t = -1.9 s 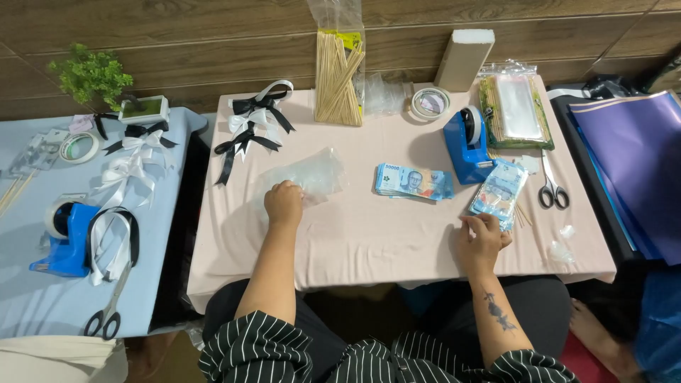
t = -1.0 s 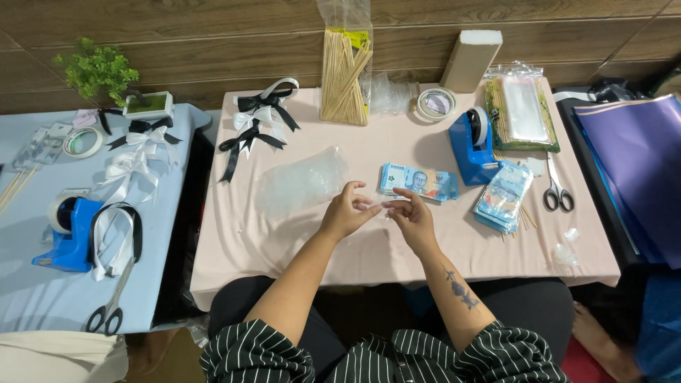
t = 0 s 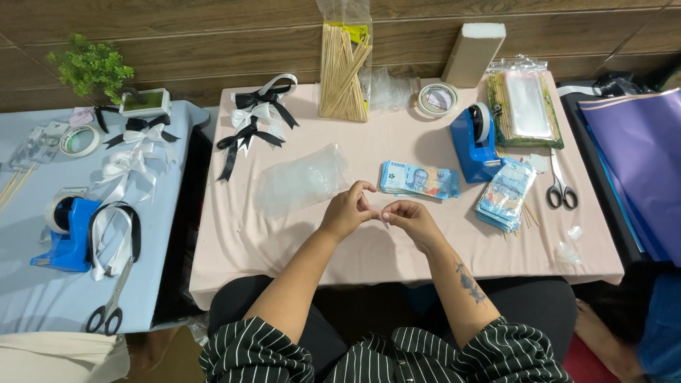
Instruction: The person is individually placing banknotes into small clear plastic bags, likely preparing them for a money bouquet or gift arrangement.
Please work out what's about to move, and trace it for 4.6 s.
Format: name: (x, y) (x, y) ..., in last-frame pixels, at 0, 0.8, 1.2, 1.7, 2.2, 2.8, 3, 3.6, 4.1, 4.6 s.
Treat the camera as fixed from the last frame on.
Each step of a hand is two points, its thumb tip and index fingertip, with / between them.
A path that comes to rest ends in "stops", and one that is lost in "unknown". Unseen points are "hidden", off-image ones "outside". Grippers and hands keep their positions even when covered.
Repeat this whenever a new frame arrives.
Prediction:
small clear plastic bag: (375, 221) (371, 227) (387, 220) (367, 228) (367, 227) (360, 223) (351, 225) stops
blue 50000 banknote: (419, 179) (419, 179) (419, 179) (419, 179) (419, 179) (419, 179) (419, 178) (417, 209) (415, 216) (420, 210)
left hand: (382, 217)/(372, 193) (383, 219)/(374, 217) (371, 228)/(369, 222) (379, 223)/(375, 215) (373, 221)/(373, 216) (366, 214)/(366, 211) (366, 213)/(366, 210) (364, 210)/(364, 209) (366, 213)/(364, 211) (369, 217)/(366, 213)
right hand: (378, 217)/(378, 212) (395, 207)/(394, 209) (418, 204)/(419, 204) (387, 214)/(385, 213) (396, 212)/(394, 210) (420, 198)/(418, 188) (426, 194)/(421, 186) (430, 220)/(428, 222) (432, 216)/(439, 213) (432, 221)/(435, 218)

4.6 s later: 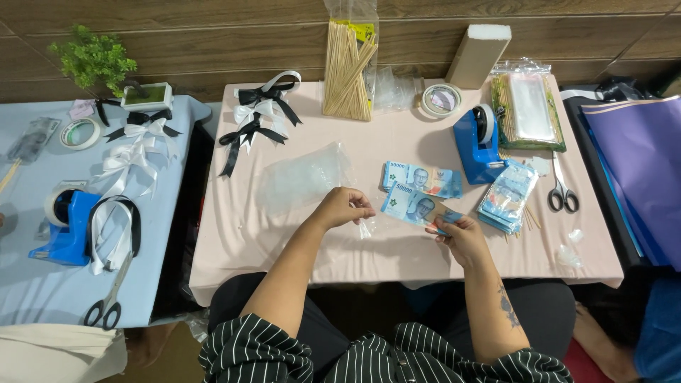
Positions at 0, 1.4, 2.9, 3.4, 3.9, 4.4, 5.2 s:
small clear plastic bag: (354, 224) (354, 229) (368, 231) (369, 227) (375, 228) (379, 229) (381, 229)
blue 50000 banknote: (422, 210) (414, 225) (379, 229) (375, 226) (381, 227) stops
left hand: (372, 216)/(370, 212) (371, 223)/(369, 221) (378, 228)/(376, 222) (379, 225)/(377, 217) (385, 225)/(383, 217) (389, 226)/(390, 219) (397, 228)/(396, 221)
right hand: (434, 221)/(437, 218) (434, 227)/(434, 219) (396, 228)/(395, 221) (393, 225)/(396, 217) (393, 227)/(398, 221) (402, 230)/(404, 227) (409, 229)/(409, 222)

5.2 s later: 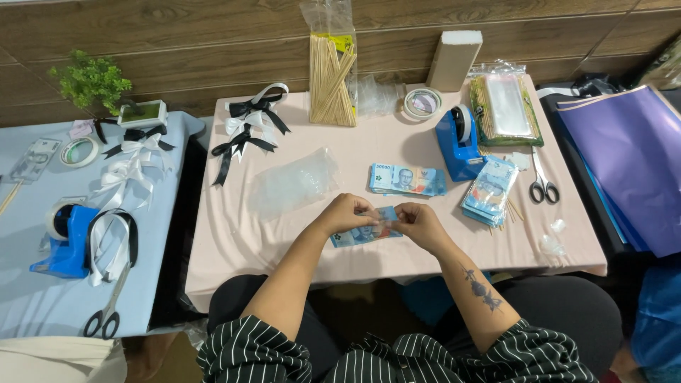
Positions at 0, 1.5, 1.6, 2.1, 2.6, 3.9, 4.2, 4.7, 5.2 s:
small clear plastic bag: (365, 228) (386, 196) (386, 197) (382, 200) (377, 196) (382, 226) stops
blue 50000 banknote: (367, 228) (386, 196) (386, 197) (382, 200) (377, 196) (382, 226) stops
left hand: (378, 225)/(378, 219) (366, 199)/(360, 188) (366, 198)/(361, 187) (367, 203)/(362, 190) (361, 197)/(355, 186) (364, 233)/(367, 225) (363, 236)/(364, 229) (370, 234)/(369, 227) (399, 228)/(398, 214)
right hand: (392, 226)/(392, 220) (410, 201)/(418, 196) (410, 202)/(422, 201) (403, 204)/(415, 199) (420, 192)/(417, 187) (433, 222)/(417, 221) (354, 246)/(365, 215) (391, 234)/(405, 211) (400, 237)/(433, 198)

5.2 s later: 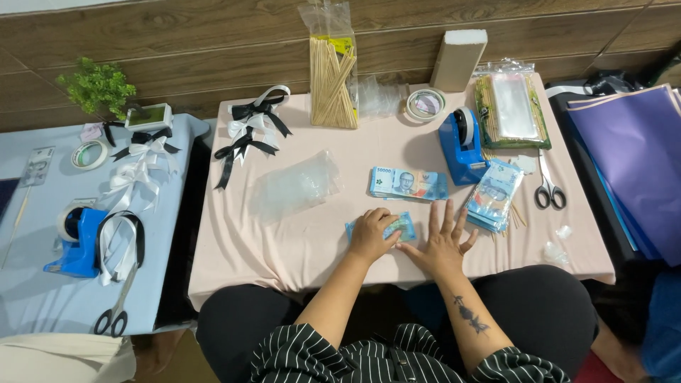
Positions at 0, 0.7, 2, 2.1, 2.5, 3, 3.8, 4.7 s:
small clear plastic bag: (381, 229) (379, 229) (378, 229) (378, 230) (383, 229) (384, 240) (495, 192) (493, 190)
blue 50000 banknote: (381, 229) (379, 229) (378, 229) (378, 230) (383, 229) (384, 240) (495, 192) (493, 190)
left hand: (398, 233)/(397, 219) (401, 233)/(400, 216) (395, 243)/(402, 216) (387, 247)/(398, 218) (370, 237)/(372, 236) (365, 228)/(364, 224) (343, 217)/(342, 216) (298, 203)/(299, 197)
right hand: (398, 243)/(433, 204) (393, 247)/(412, 215) (399, 259)/(404, 236) (403, 254)/(405, 235) (406, 249)/(409, 234) (417, 244)/(419, 238) (501, 207)/(507, 200) (454, 208)/(456, 208)

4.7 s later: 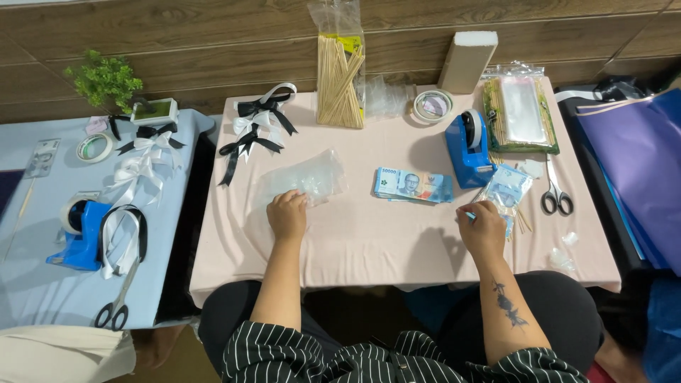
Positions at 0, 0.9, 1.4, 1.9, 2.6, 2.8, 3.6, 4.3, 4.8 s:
small clear plastic bag: (300, 184) (386, 229) (389, 230) (388, 230) (386, 235) (386, 235) (386, 230) (392, 225) (396, 219)
left hand: (303, 202)/(305, 196) (396, 235)/(382, 209) (391, 226)/(397, 221) (388, 231)/(395, 218) (390, 232)/(381, 213) (388, 232)/(382, 216) (396, 228)/(381, 233) (380, 224)/(378, 219) (372, 221)/(370, 216)
right hand: (460, 212)/(462, 211) (398, 229)/(396, 213) (395, 227)/(397, 221) (395, 232)/(396, 220) (394, 234)/(391, 227) (392, 234)/(392, 228) (403, 221)/(401, 223) (419, 213)/(418, 214) (428, 207)/(427, 209)

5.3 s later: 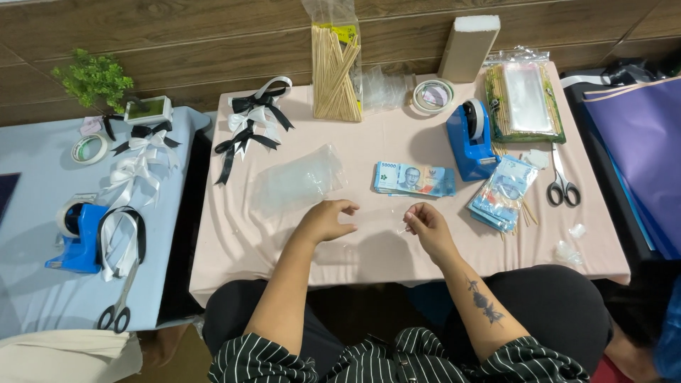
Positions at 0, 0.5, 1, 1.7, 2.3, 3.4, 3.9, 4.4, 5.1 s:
small clear plastic bag: (375, 228) (366, 232) (361, 228) (353, 225) (352, 227) (346, 224) (345, 234) (346, 240) (362, 236)
blue 50000 banknote: (415, 178) (415, 178) (415, 178) (414, 200) (423, 199) (407, 215) (406, 230) (404, 234) (388, 229)
left hand: (354, 230)/(356, 210) (373, 224)/(373, 221) (369, 223)/(368, 218) (367, 217)/(363, 211) (367, 217)/(364, 210) (364, 213)/(363, 208) (367, 229)/(366, 225) (368, 236)/(368, 234) (373, 229)/(371, 223)
right hand: (407, 214)/(408, 216) (391, 236)/(398, 212) (430, 206)/(421, 184) (436, 205)/(440, 200) (440, 214)/(447, 212) (427, 224)/(423, 218) (424, 232)/(415, 224) (423, 235)/(414, 228) (417, 230)/(416, 224)

